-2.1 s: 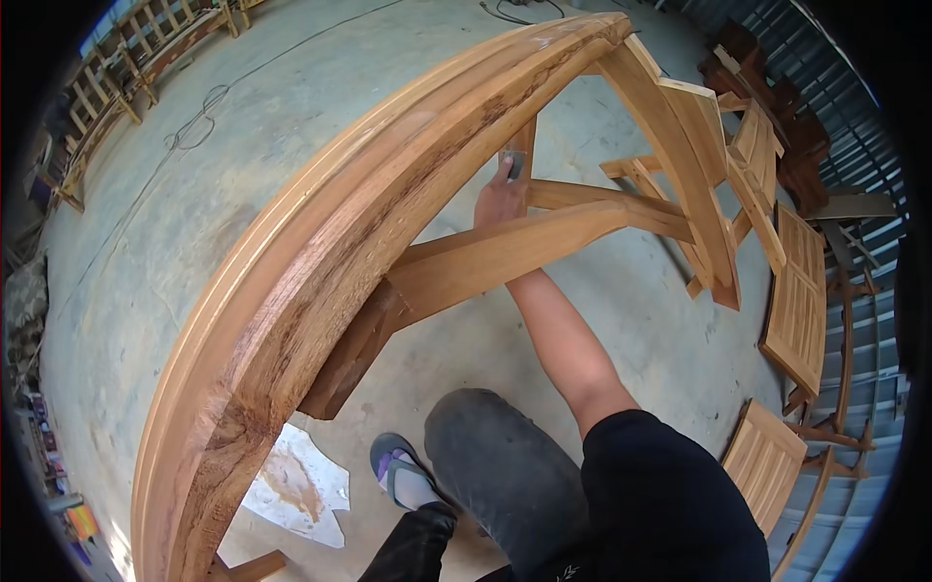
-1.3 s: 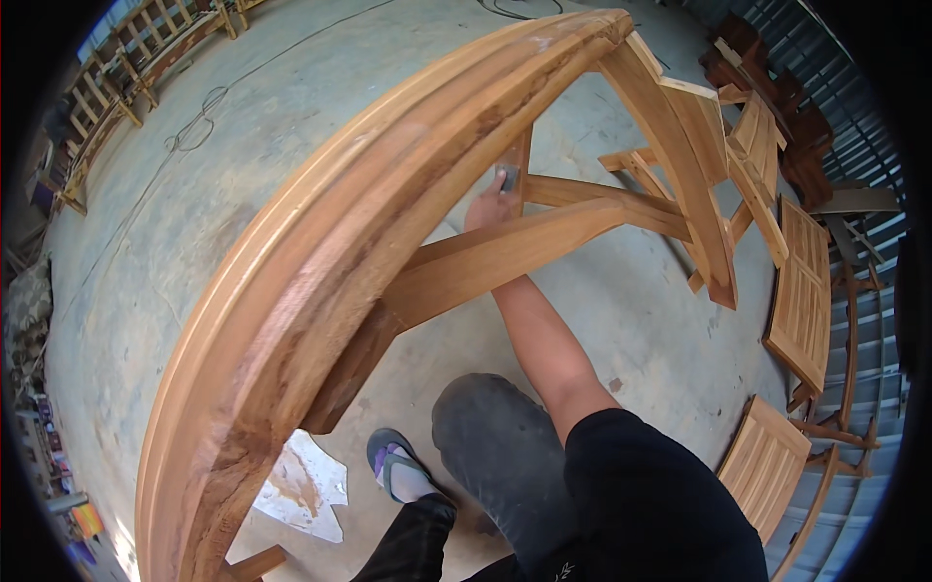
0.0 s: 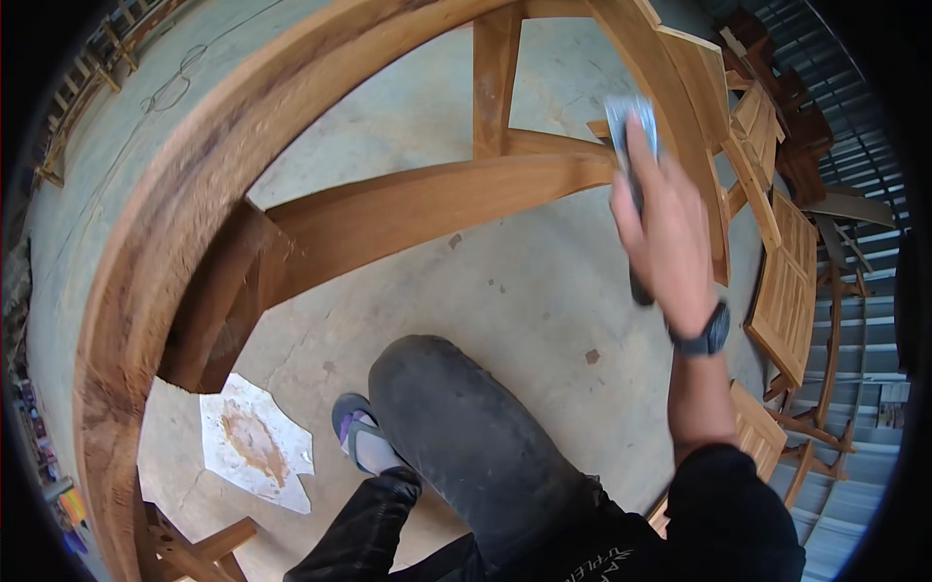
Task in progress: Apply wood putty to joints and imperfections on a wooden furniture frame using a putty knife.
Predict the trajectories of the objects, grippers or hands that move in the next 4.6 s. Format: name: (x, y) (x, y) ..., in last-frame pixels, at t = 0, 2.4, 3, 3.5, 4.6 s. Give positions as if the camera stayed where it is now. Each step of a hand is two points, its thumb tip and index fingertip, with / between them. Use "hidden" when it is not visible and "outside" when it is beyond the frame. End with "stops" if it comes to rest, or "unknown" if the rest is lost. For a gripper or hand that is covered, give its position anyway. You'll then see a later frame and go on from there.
metal putty knife: (635, 175) (422, 134) (443, 77) (455, 105) (511, 308)
wooden bench frame: hidden (196, 247) (147, 267) (191, 274) (214, 253)
right hand: (621, 186)/(622, 122) (453, 123)/(433, 138) (480, 26)/(460, 49) (473, 62)/(461, 89) (509, 298)/(507, 312)

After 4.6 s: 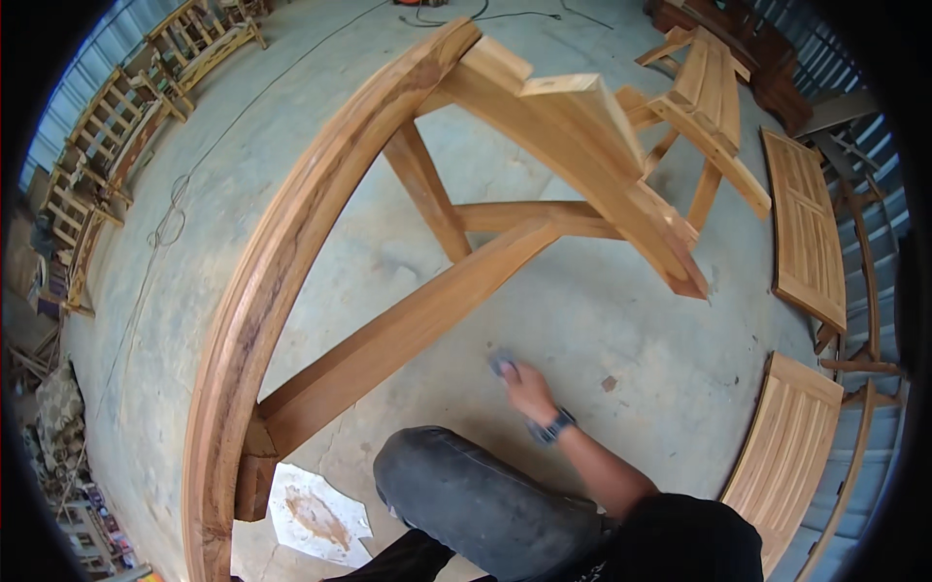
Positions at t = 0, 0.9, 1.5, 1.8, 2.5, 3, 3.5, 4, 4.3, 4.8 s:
metal putty knife: (505, 368) (471, 183) (487, 170) (482, 206) (464, 212) (511, 201) (550, 211) (567, 258) (530, 222) (514, 201)
wooden bench frame: (245, 378) (242, 371) (242, 373) (237, 367) (234, 356) (253, 376) (242, 365) (234, 374) (232, 360) (229, 362)
left hand: outside outside outside outside outside/(180, 578) outside/(188, 581) stops
right hand: (500, 361)/(505, 371) (504, 161)/(471, 165) (514, 148)/(487, 148) (515, 171)/(486, 176) (481, 172)/(456, 190) (504, 148)/(498, 185) (546, 172)/(537, 203) (570, 219)/(548, 236) (567, 197)/(535, 189) (544, 191)/(518, 179)

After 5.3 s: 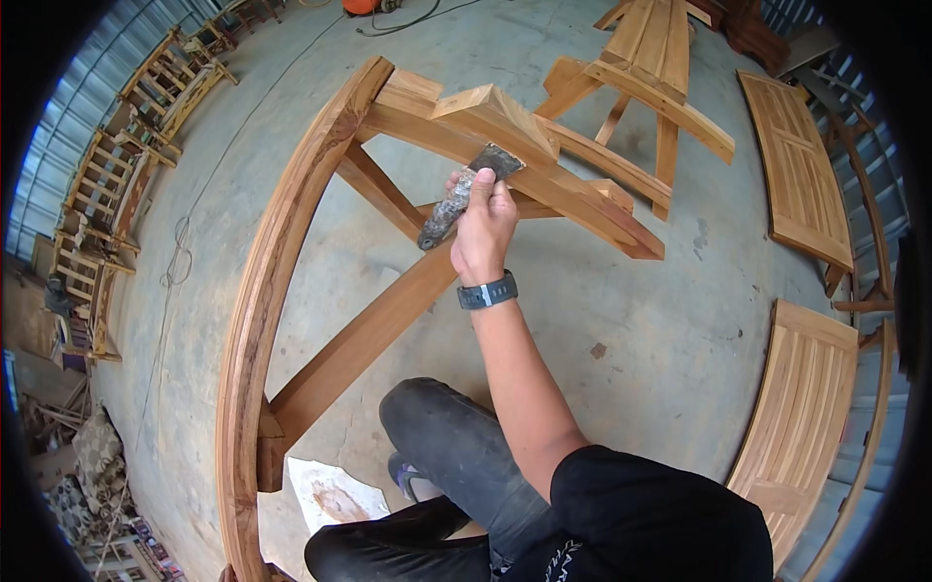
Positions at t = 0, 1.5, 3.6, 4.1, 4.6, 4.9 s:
metal putty knife: (467, 192) (517, 211) (551, 191) (603, 249) (596, 251) (633, 256)
wooden bench frame: (252, 378) (255, 371) hidden hidden (283, 382) (260, 377)
right hand: (482, 168)/(463, 170) (515, 200)/(511, 213) (535, 177)/(556, 197) (576, 203)/(594, 230) (570, 195)/(587, 221) (616, 201)/(627, 222)

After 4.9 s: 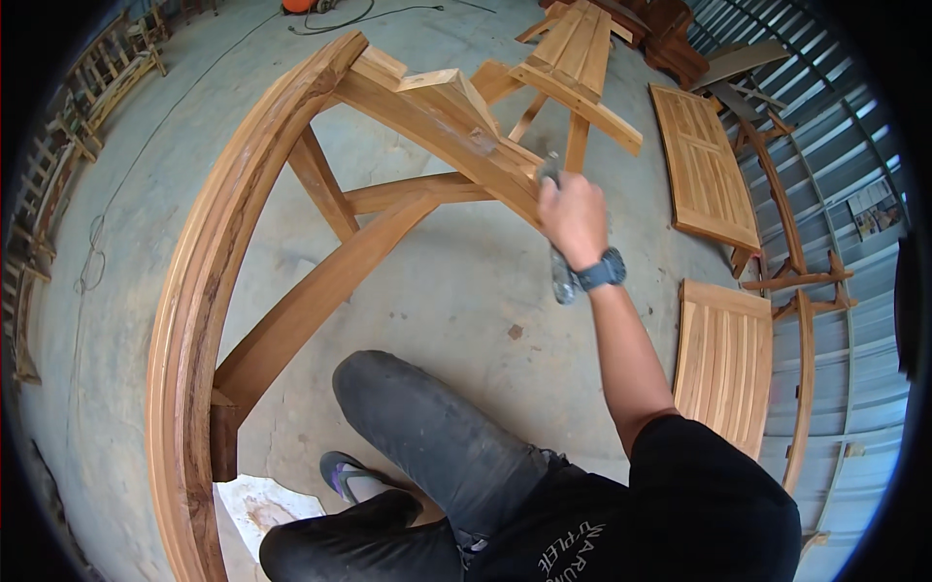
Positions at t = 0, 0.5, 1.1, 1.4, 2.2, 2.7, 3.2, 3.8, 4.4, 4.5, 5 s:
metal putty knife: (555, 226) (516, 298) (569, 246) (570, 209) (505, 223) (472, 297) (409, 308) (280, 417) (233, 407) (235, 401) (259, 373)
wooden bench frame: (192, 364) (162, 367) (157, 358) (158, 363) (150, 370) (138, 370) (152, 386) (179, 389) (179, 392) (179, 386) (176, 400)
left hand: outside outside outside outside (192, 579)/outside (178, 565)/(162, 577) (188, 574)/outside (211, 571)/(185, 579) (210, 559)/(187, 574) stops
right hand: (540, 178)/(548, 197) (502, 274)/(500, 275) (559, 238)/(563, 207) (568, 217)/(563, 187) (502, 206)/(487, 208) (466, 288)/(454, 294) (407, 311)/(396, 273) (289, 429)/(255, 406) (254, 417)/(210, 400) (264, 413)/(216, 398) (286, 385)/(256, 365)

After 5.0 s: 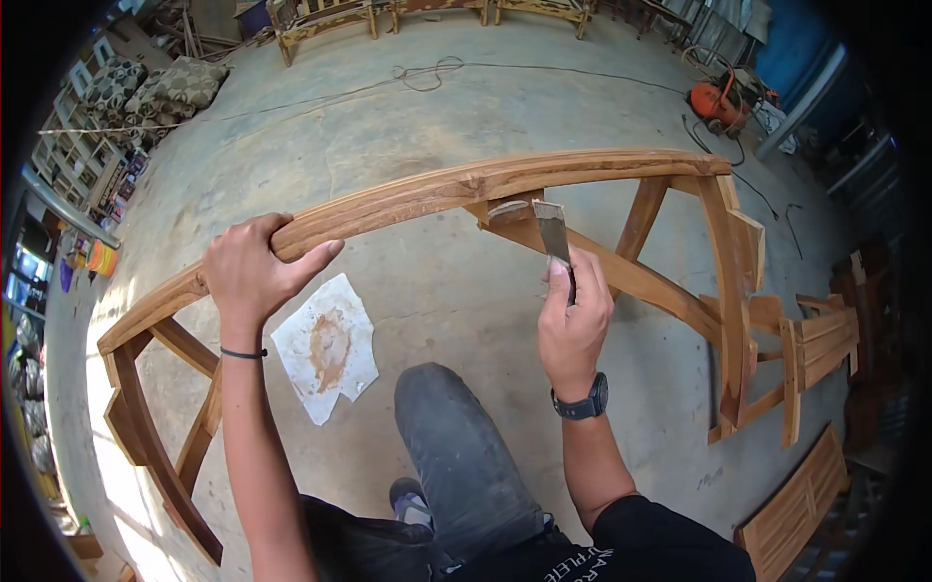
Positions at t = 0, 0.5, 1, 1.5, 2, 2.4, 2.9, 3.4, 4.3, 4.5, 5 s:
metal putty knife: (556, 247) (530, 246) (555, 248) (529, 255) (646, 358) (752, 333) (754, 329) (749, 327) (756, 307) (753, 310) (762, 309)
wooden bench frame: (488, 185) (496, 189) (496, 187) (482, 191) (487, 180) (456, 179) (414, 189) (404, 190) (415, 175) (425, 175) (441, 174)
left hand: (333, 245)/(287, 226) (340, 248)/(286, 226) (346, 247)/(291, 234) (347, 243)/(284, 253) (332, 240)/(283, 221) (297, 243)/(265, 222) (266, 254)/(242, 232) (269, 249)/(245, 231) (281, 233)/(253, 222) (290, 232)/(261, 220) (299, 231)/(268, 218)
right hand: (558, 272)/(562, 243) (537, 269)/(539, 243) (553, 272)/(552, 252) (544, 271)/(541, 255) (668, 346)/(663, 325) (754, 342)/(758, 328) (754, 338)/(758, 321) (743, 347)/(753, 310) (757, 319)/(762, 298) (751, 324)/(757, 298) (763, 331)/(764, 306)

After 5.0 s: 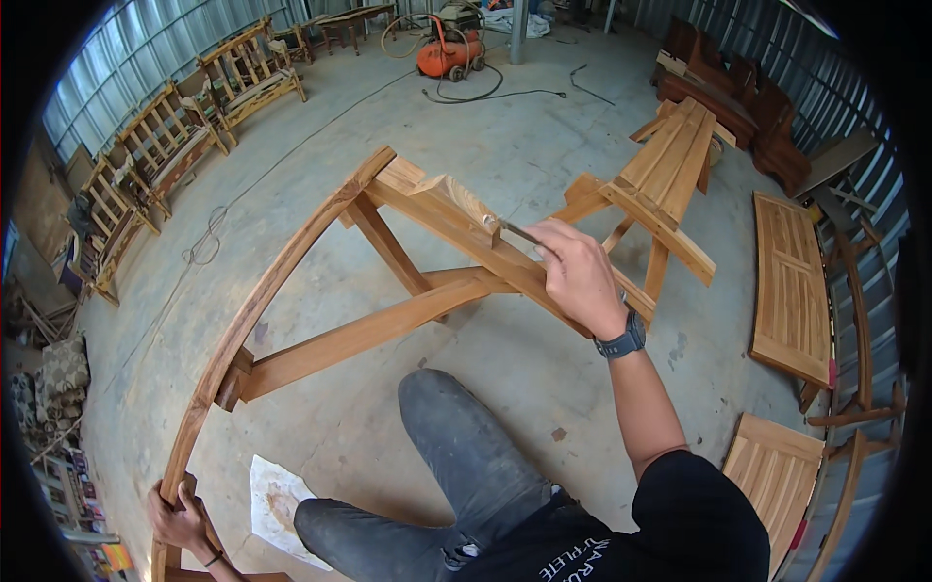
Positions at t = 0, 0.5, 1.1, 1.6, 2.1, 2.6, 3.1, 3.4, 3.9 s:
metal putty knife: (527, 237) (518, 249) (536, 245) (525, 253) (539, 238) (539, 246) (544, 253) (529, 248) (549, 262)
right hand: (547, 255)/(528, 232) (535, 250)/(525, 232) (538, 253)/(529, 234) (539, 264)/(518, 241) (547, 252)/(536, 234) (544, 260)/(540, 242) (550, 264)/(543, 249) (540, 257)/(532, 236) (554, 269)/(533, 244)

